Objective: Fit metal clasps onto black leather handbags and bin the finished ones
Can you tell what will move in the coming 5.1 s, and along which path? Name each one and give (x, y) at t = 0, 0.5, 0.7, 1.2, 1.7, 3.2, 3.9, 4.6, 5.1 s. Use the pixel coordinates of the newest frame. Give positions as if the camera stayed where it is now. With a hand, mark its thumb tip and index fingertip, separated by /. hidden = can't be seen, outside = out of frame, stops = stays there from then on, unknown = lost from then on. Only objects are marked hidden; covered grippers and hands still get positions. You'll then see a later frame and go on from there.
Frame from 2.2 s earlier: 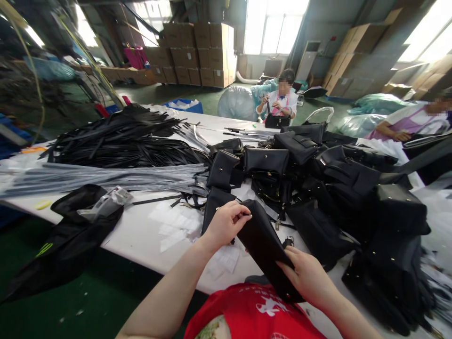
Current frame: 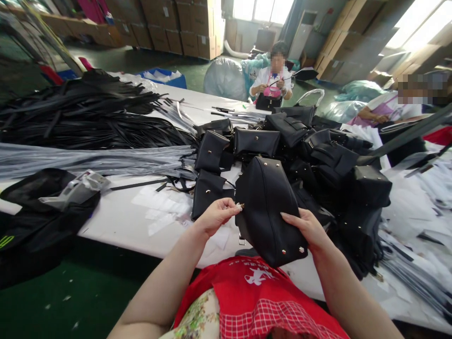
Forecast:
black leather handbag with gold studs and clasp: (269, 209) (263, 211) (262, 209) (258, 204) (256, 205) (254, 206) (266, 211) (280, 211) (286, 213)
left hand: (242, 208)/(233, 212) (217, 198)/(211, 203) (249, 216)/(238, 223) (280, 251)/(282, 250) (278, 247)/(276, 250) (275, 246)/(274, 252) (264, 247)/(262, 252) (276, 265)/(274, 271) (280, 244)/(280, 248)
right hand: (282, 215)/(278, 214) (275, 218)/(270, 215) (269, 216)/(267, 217) (265, 218)/(266, 223) (261, 219)/(261, 223) (260, 219)/(263, 225) (270, 214)/(268, 217) (283, 212)/(284, 216) (289, 215)/(291, 222)

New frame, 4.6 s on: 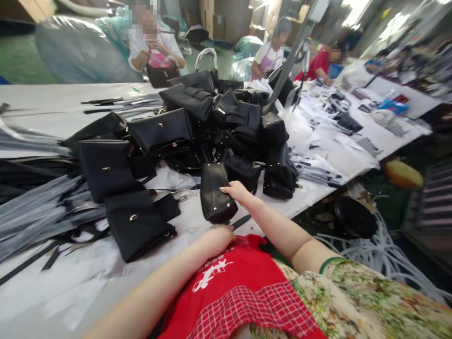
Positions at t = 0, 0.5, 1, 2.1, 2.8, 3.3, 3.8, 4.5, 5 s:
black leather handbag with gold studs and clasp: (217, 192) (221, 191) (208, 201) hidden hidden (187, 222) (200, 221) (193, 229) (190, 230)
left hand: (232, 241)/(233, 246) (221, 227)/(225, 228) (232, 225)/(235, 224) (148, 231)/(147, 229) (167, 204)/(161, 184) (189, 220)/(185, 238) (201, 231)/(197, 252) (183, 252)/(187, 251) (185, 257)/(182, 262)
right hand: (220, 191)/(221, 194) (224, 191)/(229, 196) (217, 205)/(225, 210) unknown

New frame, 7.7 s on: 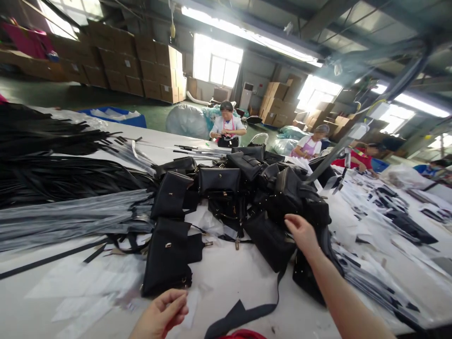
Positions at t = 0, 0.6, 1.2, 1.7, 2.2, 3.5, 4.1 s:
black leather handbag with gold turn-lock: (169, 255) (169, 255) (169, 255) (169, 255) (167, 263) (154, 297) (151, 296)
left hand: (195, 296)/(191, 297) (228, 302)/(223, 300) (222, 323)/(219, 321) (141, 300)/(148, 309) (84, 270)/(101, 276) (103, 302)/(100, 309) (86, 311)/(73, 328)
right hand: (287, 222)/(287, 218) (230, 315)/(221, 307) (228, 321)/(224, 327) (172, 279)/(174, 276) (157, 238)/(160, 236) (114, 267)/(115, 279) (116, 266)/(119, 270)

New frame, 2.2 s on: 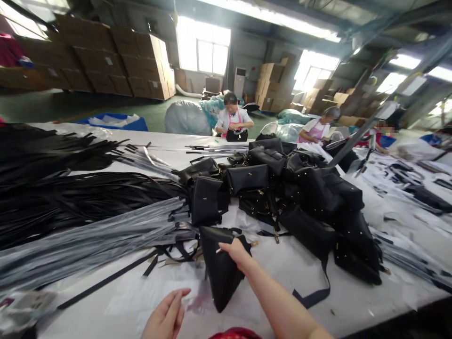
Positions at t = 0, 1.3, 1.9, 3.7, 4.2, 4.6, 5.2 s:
black leather handbag with gold turn-lock: (223, 262) (237, 303) (235, 302) (252, 291) (247, 287) (254, 253) (247, 254)
left hand: (183, 286)/(190, 286) (228, 317)/(227, 323) (223, 328)/outside (189, 274)/(189, 266) (196, 268)/(194, 272) (225, 321)/(226, 315) (227, 331)/(229, 336)
right hand: (220, 243)/(220, 240) (225, 283)/(223, 292) (226, 282)/(221, 283) unknown

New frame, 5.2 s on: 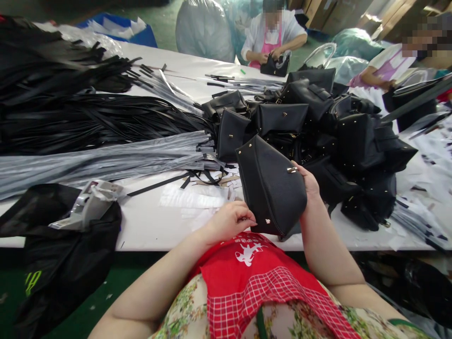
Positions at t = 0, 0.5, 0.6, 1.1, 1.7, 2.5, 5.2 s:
black leather handbag with gold turn-lock: (272, 185) (269, 185) (268, 186) (271, 190) (270, 202) (273, 207) (286, 196)
left hand: (257, 223)/(257, 226) (258, 217)/(259, 213) (263, 221)/(264, 216) (238, 202)/(234, 208) (230, 204)/(230, 204) (263, 188)/(262, 192) (279, 211)/(276, 218)
right hand: (290, 163)/(283, 162) (287, 166)/(279, 165) (285, 166)/(277, 165) (277, 188)/(277, 188) (273, 215)/(265, 214) (280, 215)/(265, 219) (290, 189)/(272, 206)

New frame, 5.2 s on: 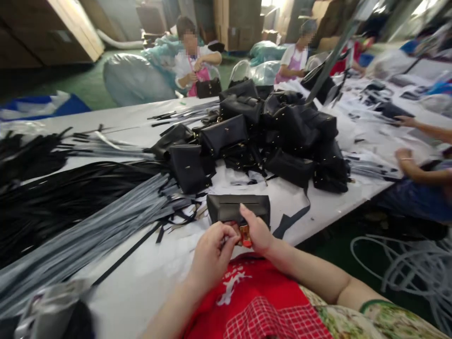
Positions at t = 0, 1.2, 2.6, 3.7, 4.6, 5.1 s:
black leather handbag with gold turn-lock: (239, 215) (240, 215) (238, 214) (240, 217) (253, 190) hidden
right hand: (241, 205)/(233, 229) (227, 233)/(223, 228) (241, 212)/(226, 218) (243, 191)/(231, 205) (186, 219)/(192, 228) unknown

